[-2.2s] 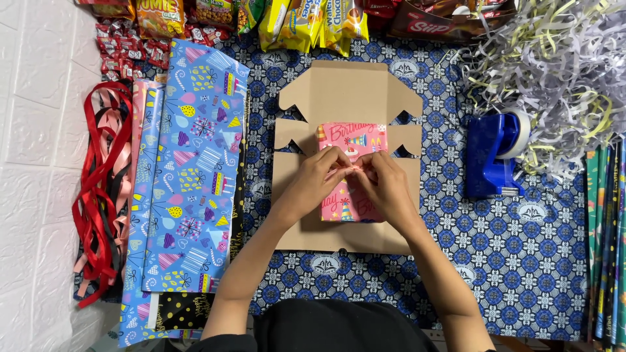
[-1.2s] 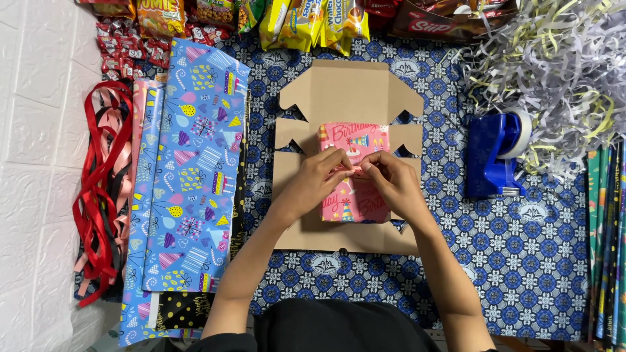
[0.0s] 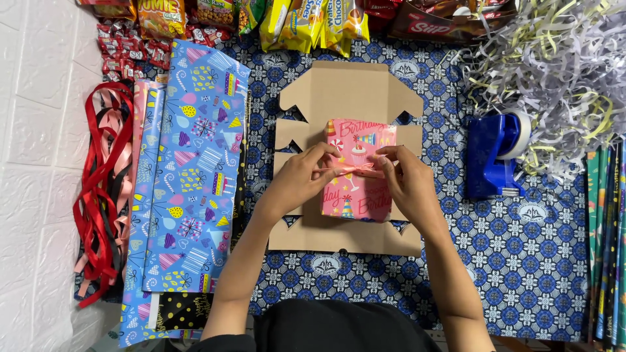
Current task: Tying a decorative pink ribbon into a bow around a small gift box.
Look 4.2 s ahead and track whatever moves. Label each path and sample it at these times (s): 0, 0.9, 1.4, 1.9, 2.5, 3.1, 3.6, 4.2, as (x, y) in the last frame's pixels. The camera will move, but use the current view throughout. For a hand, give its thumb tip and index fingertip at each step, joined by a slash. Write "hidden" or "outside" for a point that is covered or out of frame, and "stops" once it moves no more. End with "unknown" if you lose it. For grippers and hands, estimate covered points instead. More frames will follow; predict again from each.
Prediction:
left hand: (339, 173)/(338, 159) (293, 144)/(293, 131) (343, 169)/(344, 162) (314, 172)/(321, 133) (319, 164)/(335, 141) (320, 164)/(326, 150) (322, 173)/(323, 156) (333, 168)/(333, 161)
right hand: (383, 158)/(379, 155) (423, 155)/(415, 137) (383, 167)/(381, 162) (403, 184)/(398, 144) (394, 171)/(394, 141) (397, 175)/(395, 163) (394, 181)/(400, 168) (398, 167)/(398, 163)

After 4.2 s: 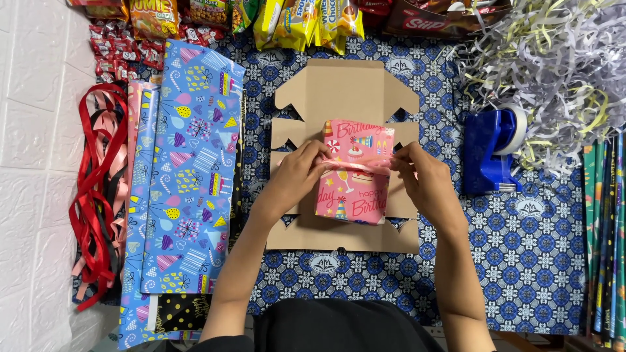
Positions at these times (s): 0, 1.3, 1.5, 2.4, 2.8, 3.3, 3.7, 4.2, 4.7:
left hand: (329, 166)/(329, 159) (339, 170)/(336, 167) (335, 169)/(330, 168) (334, 174)/(334, 174) (333, 171)/(337, 167) (345, 174)/(337, 174) (340, 176)/(332, 177) (344, 172)/(339, 172) (342, 180)/(340, 177)
right hand: (395, 164)/(394, 160) (377, 170)/(378, 166) (383, 169)/(382, 166) (380, 175)/(378, 173) (370, 176)/(367, 170) (372, 175)/(374, 173) (373, 174)/(377, 175) (369, 171)/(372, 172) (367, 181)/(371, 181)

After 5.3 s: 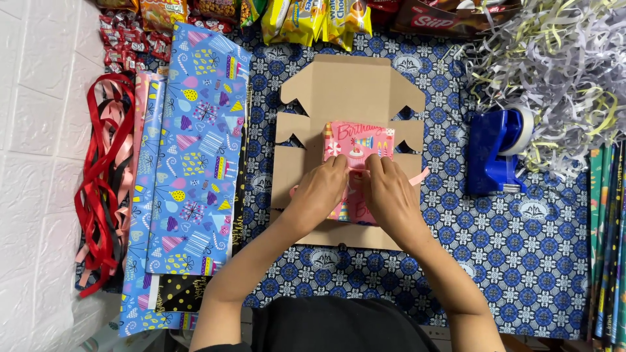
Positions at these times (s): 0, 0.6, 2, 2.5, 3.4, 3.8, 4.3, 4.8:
right hand: (368, 178)/(370, 175) (371, 175)/(370, 170) (363, 178)/(374, 177) (362, 178)/(371, 179) (367, 176)/(371, 178) (365, 174)/(364, 174) (361, 170)/(364, 177) (357, 173)/(353, 173)

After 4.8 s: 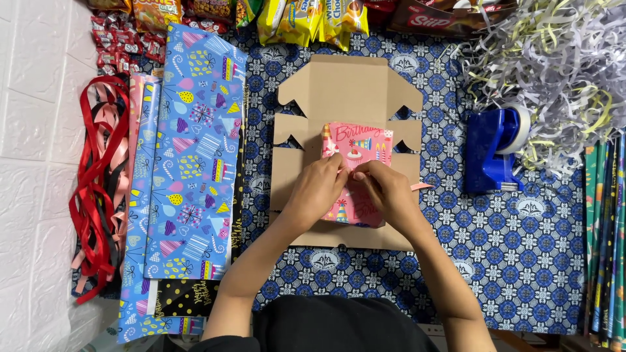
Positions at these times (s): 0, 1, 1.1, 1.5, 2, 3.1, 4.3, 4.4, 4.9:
left hand: (347, 171)/(340, 175) (338, 156)/(345, 164) (341, 163)/(349, 165) (349, 170)/(356, 168) (350, 173)/(358, 167) (349, 172)/(350, 165) (351, 170)/(349, 169) (349, 168)/(348, 167) (347, 167)/(347, 164)

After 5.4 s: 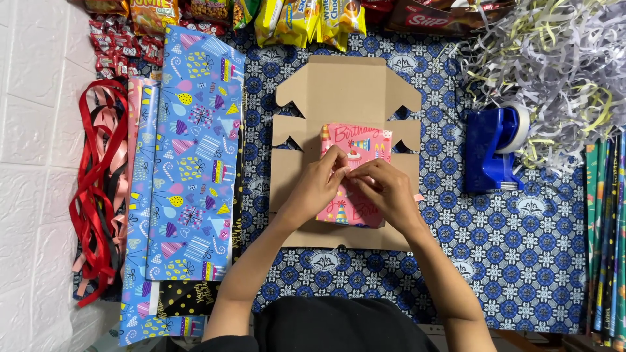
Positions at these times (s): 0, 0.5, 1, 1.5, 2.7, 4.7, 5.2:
left hand: (347, 170)/(346, 168) (351, 171)/(349, 167) (355, 174)/(353, 170) (354, 173)/(354, 168) (348, 174)/(349, 171) (351, 210)/(357, 206) (346, 202)/(353, 201)
right hand: (355, 180)/(349, 176) (354, 179)/(354, 166) (357, 175)/(356, 169) (358, 175)/(355, 166) (366, 163)/(363, 166) (466, 314)/(463, 318) unknown

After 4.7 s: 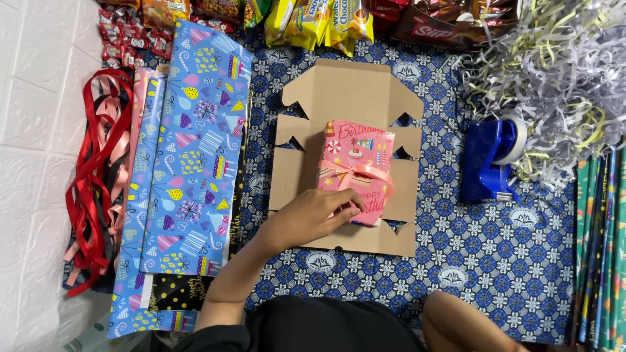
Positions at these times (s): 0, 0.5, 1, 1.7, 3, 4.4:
left hand: (355, 212)/(361, 209) (352, 204)/(358, 204) (353, 204)/(358, 204) (353, 181)/(353, 166) (346, 178)/(348, 170) (347, 174)/(348, 170)

